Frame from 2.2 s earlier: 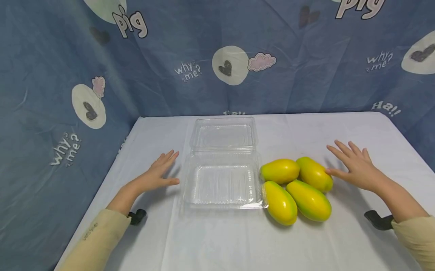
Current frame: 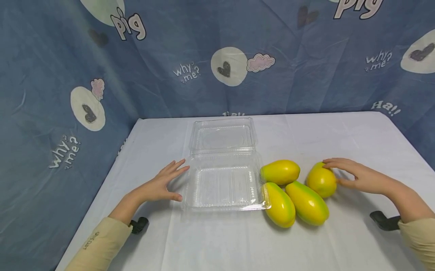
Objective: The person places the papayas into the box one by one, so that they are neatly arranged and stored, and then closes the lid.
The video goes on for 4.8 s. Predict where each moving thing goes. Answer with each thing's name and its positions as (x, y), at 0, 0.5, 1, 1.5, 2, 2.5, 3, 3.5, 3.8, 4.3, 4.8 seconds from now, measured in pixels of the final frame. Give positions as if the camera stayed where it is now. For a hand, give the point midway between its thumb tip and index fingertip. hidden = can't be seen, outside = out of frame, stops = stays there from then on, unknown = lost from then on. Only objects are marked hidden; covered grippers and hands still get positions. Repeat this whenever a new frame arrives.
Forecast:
yellow-green papaya: (321, 181) (321, 180) (318, 178) (318, 178) (320, 175) (323, 169) (316, 161) (303, 153) (294, 151) (280, 149) (270, 150)
right hand: (320, 175) (318, 175) (312, 176) (312, 177) (312, 174) (316, 167) (310, 158) (295, 153) (286, 150) (272, 148) (262, 149)

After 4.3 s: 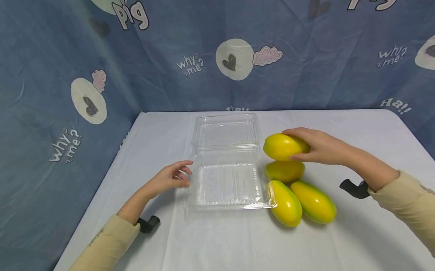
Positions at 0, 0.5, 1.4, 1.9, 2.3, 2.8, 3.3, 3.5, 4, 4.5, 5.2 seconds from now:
yellow-green papaya: (286, 148) (276, 148) (258, 155) (250, 160) (248, 163) (247, 165) (245, 165) (241, 166) stops
right hand: (278, 146) (268, 146) (252, 154) (243, 158) (243, 159) (243, 160) (243, 160) (243, 160) (247, 155) (260, 155) (281, 164)

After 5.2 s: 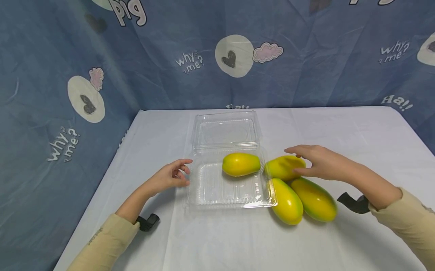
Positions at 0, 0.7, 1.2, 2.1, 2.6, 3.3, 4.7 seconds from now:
yellow-green papaya: (315, 199) (315, 199) (316, 202) (318, 203) (320, 209) (323, 210) (319, 184)
right hand: (281, 162) (296, 178) (300, 191) (313, 193) (313, 196) (317, 200) (315, 177)

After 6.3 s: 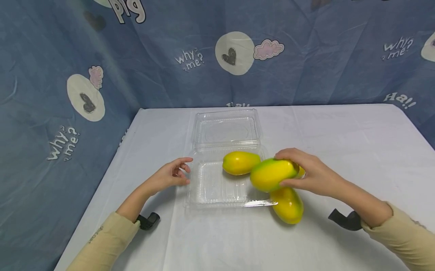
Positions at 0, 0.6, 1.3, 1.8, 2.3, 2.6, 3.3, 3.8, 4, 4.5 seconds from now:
yellow-green papaya: (275, 175) (262, 183) (255, 185) stops
yellow-green papaya: (301, 172) (301, 172) (301, 172) (301, 172) (301, 172) (301, 172) (288, 166) (287, 163) (288, 161) (287, 156)
right hand: (270, 172) (256, 180) (249, 184) (250, 183) (260, 179) (270, 177) (283, 170) (283, 164) (282, 163) (278, 158)

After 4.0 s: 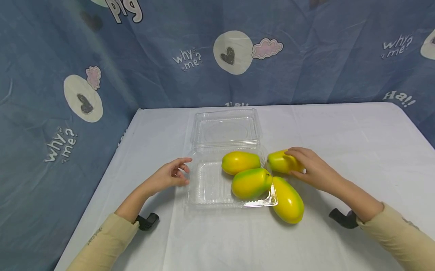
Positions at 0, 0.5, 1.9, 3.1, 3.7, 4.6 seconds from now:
yellow-green papaya: (286, 162) (285, 157) (285, 146) (261, 144) (236, 142) (219, 153)
right hand: (281, 163) (277, 158) (277, 146) (254, 133) (233, 135) (215, 148)

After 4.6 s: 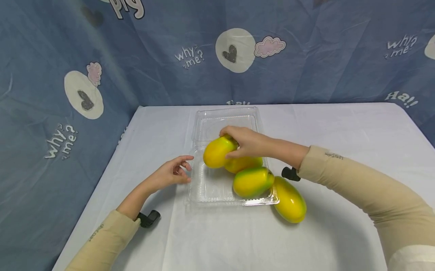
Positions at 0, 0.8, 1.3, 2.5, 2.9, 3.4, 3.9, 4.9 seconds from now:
yellow-green papaya: (220, 152) (213, 160) stops
yellow-green papaya: (289, 199) (289, 199) (289, 199) (289, 199) (289, 199) (289, 199) (289, 199) (297, 205)
right hand: (216, 146) (210, 156) (210, 157) (230, 142) (251, 146) (269, 165) (276, 182) (284, 193)

